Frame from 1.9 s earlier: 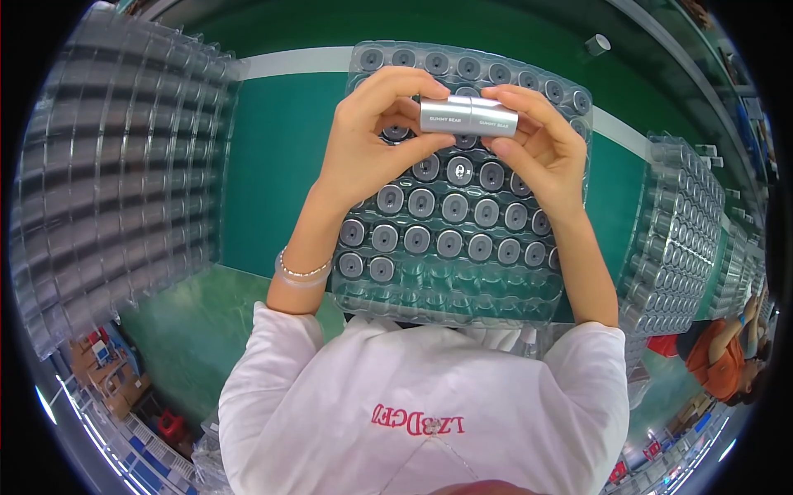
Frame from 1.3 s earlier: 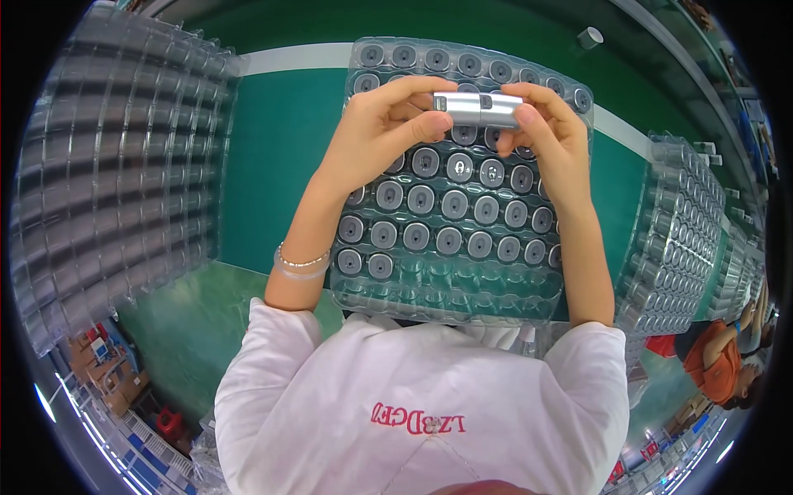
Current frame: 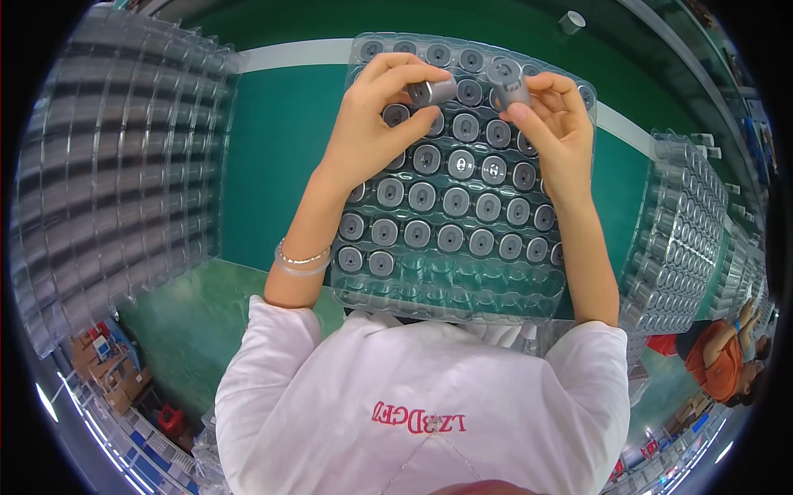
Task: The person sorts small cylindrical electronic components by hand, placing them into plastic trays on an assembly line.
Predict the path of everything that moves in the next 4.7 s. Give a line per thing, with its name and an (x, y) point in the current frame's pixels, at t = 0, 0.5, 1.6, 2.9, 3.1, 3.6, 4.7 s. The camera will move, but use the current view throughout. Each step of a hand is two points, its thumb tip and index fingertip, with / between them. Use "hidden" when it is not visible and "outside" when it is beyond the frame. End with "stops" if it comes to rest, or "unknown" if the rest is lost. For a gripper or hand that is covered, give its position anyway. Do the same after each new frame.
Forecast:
silver cylindrical component: (432, 92) (454, 115) (416, 271) stops
silver cylindrical component: (506, 84) (492, 111) (445, 274) stops
silver cylindrical component: hidden hidden hidden (501, 138) (493, 139) (480, 155) (465, 149)
left hand: (439, 108)/(441, 73) (459, 142)/(452, 59) (409, 289)/(407, 274) (472, 163)/(484, 113) (464, 160)/(478, 117) (471, 173)/(483, 128) (470, 179)/(466, 109)
right hand: (514, 102)/(511, 80) (488, 129)/(488, 80) (447, 301)/(447, 274) (500, 165)/(502, 117) (495, 164)/(496, 118) (484, 179)/(489, 138) (477, 176)/(486, 119)

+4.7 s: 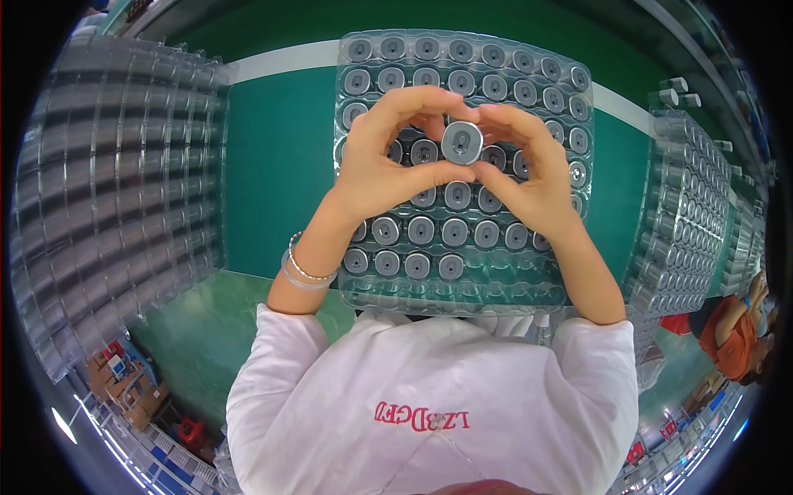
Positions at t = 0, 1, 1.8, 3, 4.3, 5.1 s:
silver cylindrical component: (461, 142) (488, 264) (481, 268) stops
silver cylindrical component: hidden hidden hidden (443, 114) (462, 127) (408, 122)
silver cylindrical component: hidden hidden hidden hidden (516, 142) (466, 116)
silver cylindrical component: hidden hidden hidden hidden (494, 185) (490, 148)
left hand: (469, 172)/(459, 102) (364, 146)/(349, 43) (341, 113)/(338, 47) (448, 138)/(444, 105) (450, 152)/(448, 97) (452, 153)/(446, 95)
right hand: (476, 169)/(480, 110) (492, 281)/(490, 263) (647, 82)/(644, 59) (639, 62)/(657, 41) (493, 174)/(493, 98) (484, 169)/(485, 96)

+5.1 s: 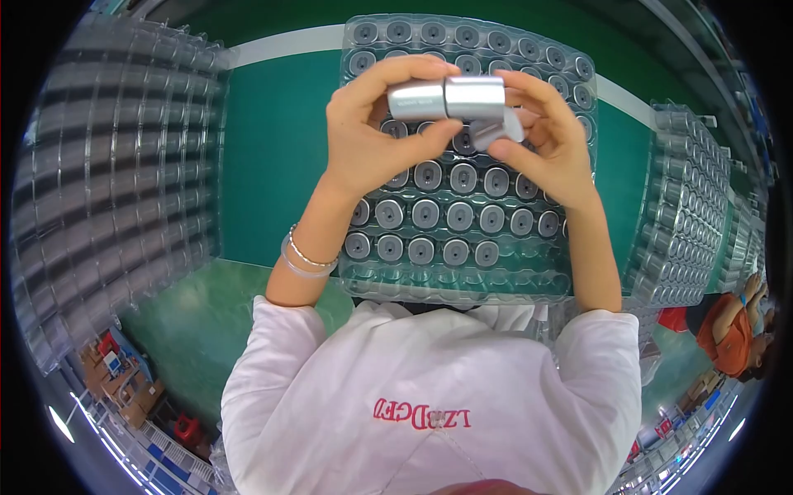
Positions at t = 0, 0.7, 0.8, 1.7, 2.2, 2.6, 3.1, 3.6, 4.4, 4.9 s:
silver cylindrical component: (416, 100) (436, 106) (436, 107) (444, 113) (436, 106) (422, 95) (429, 107) (431, 105) (439, 96) (444, 102)
silver cylindrical component: (475, 97) (488, 105) (488, 105) (494, 114) (485, 109) (469, 97) (475, 107) (477, 108) (483, 101) (488, 104)
silver cylindrical component: (498, 130) (535, 106) (535, 106) (539, 120) (531, 117) (517, 105) (523, 123) (522, 117) (525, 106) (531, 107)
left hand: (460, 133)/(456, 73) (464, 131)/(465, 81) (464, 130)/(463, 79) (466, 138)/(473, 92) (463, 135)/(467, 88) (454, 117)/(452, 79) (460, 124)/(457, 92) (460, 126)/(461, 87) (453, 105)/(449, 69) (461, 130)/(464, 80)
right hand: (491, 151)/(493, 78) (531, 132)/(543, 96) (529, 133)/(545, 98) (509, 144)/(545, 113) (509, 140)/(536, 107) (507, 133)/(512, 80) (498, 142)/(511, 95) (494, 130)/(495, 89) (501, 103)/(494, 81) (504, 100)/(500, 84)

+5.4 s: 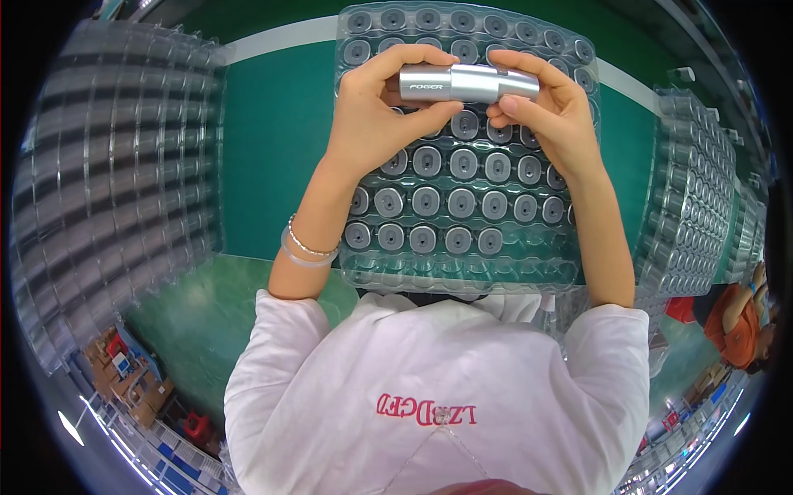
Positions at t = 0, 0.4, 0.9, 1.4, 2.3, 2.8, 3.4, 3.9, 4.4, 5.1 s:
silver cylindrical component: (425, 83) (421, 76) (417, 74) (422, 79) (431, 88) (449, 89) (442, 68) (406, 68) (417, 78) (412, 77)
silver cylindrical component: (475, 84) (469, 77) (465, 74) (474, 83) (476, 91) (492, 62) (475, 53) (451, 60) (464, 77) (462, 75)
silver cylindrical component: (518, 87) (515, 82) (511, 80) (517, 86) (518, 98) (532, 84) (515, 96) (493, 107) (490, 181) (512, 130)
right hand: (502, 101)/(490, 56) (505, 97)/(500, 53) (507, 101)/(499, 54) (526, 77)/(502, 59) (497, 100)/(479, 72) (509, 89)/(502, 50) (478, 92)/(490, 71) (473, 110)/(471, 88) (488, 90)/(485, 82) (507, 165)/(488, 111)

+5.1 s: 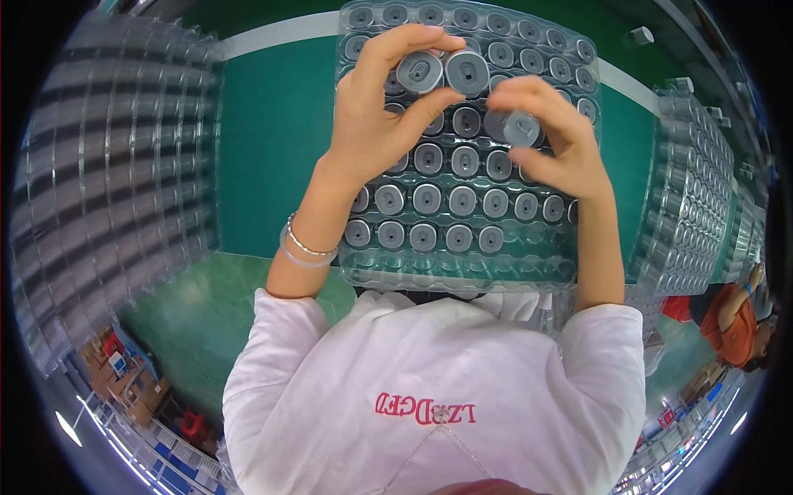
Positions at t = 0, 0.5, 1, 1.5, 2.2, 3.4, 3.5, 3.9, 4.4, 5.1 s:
silver cylindrical component: (420, 72) (428, 78) (428, 79) (420, 72) (479, 169) (527, 241) stops
silver cylindrical component: (467, 72) (475, 83) (474, 82) (468, 77) (524, 191) hidden hidden (549, 241) stops
silver cylindrical component: (514, 127) (569, 102) (568, 117) (580, 242) hidden hidden (582, 243) (582, 243) (582, 243) hidden
left hand: (458, 96)/(441, 31) (468, 108)/(455, 44) (466, 108)/(454, 40) (458, 99)/(442, 34) (491, 200)/(520, 161) (489, 226)/(526, 103) (482, 225)/(515, 86) (494, 190)/(512, 116) (485, 175)/(498, 122) (482, 151)/(500, 100)
right hand: (509, 163)/(491, 108) (586, 113)/(563, 72) (589, 156)/(576, 83) (570, 264)/(583, 238) (506, 221)/(528, 176) (528, 269)/(529, 243) (524, 262)/(528, 236) (599, 61)/(607, 39) (644, 34)/(639, 23) (502, 152)/(499, 95)

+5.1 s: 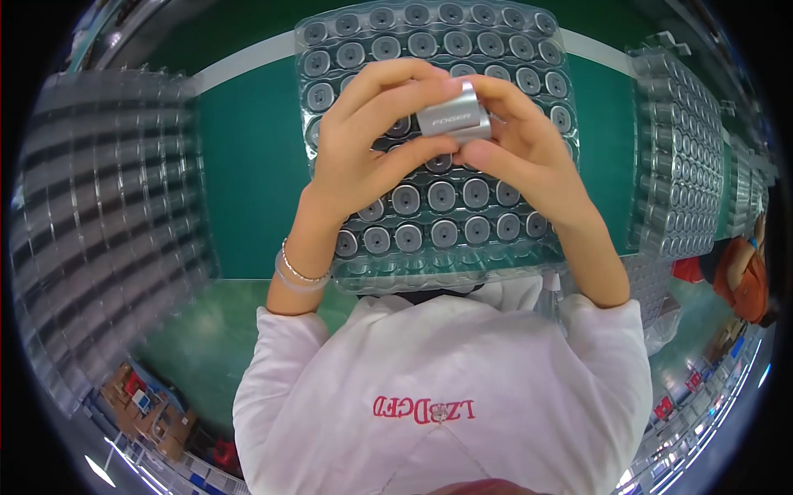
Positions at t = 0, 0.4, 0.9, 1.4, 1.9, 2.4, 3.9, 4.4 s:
silver cylindrical component: (449, 111) (450, 102) (450, 104) (456, 113) (459, 107) (438, 108) (437, 140) (345, 280)
silver cylindrical component: (476, 130) (506, 108) (509, 111) (508, 117) (509, 110) (492, 112) (483, 138) (372, 275)
left hand: (449, 144)/(453, 90) (441, 133)/(443, 73) (443, 138)/(444, 82) (448, 142)/(451, 92) (448, 135)/(451, 80) (417, 101)/(418, 98) (434, 180)/(432, 118) (358, 299)/(343, 280)
right hand: (466, 142)/(455, 84) (513, 128)/(509, 72) (527, 126)/(514, 77) (537, 91)/(505, 114) (533, 93)/(501, 104) (493, 140)/(503, 86) (458, 174)/(466, 110) (394, 288)/(372, 274)

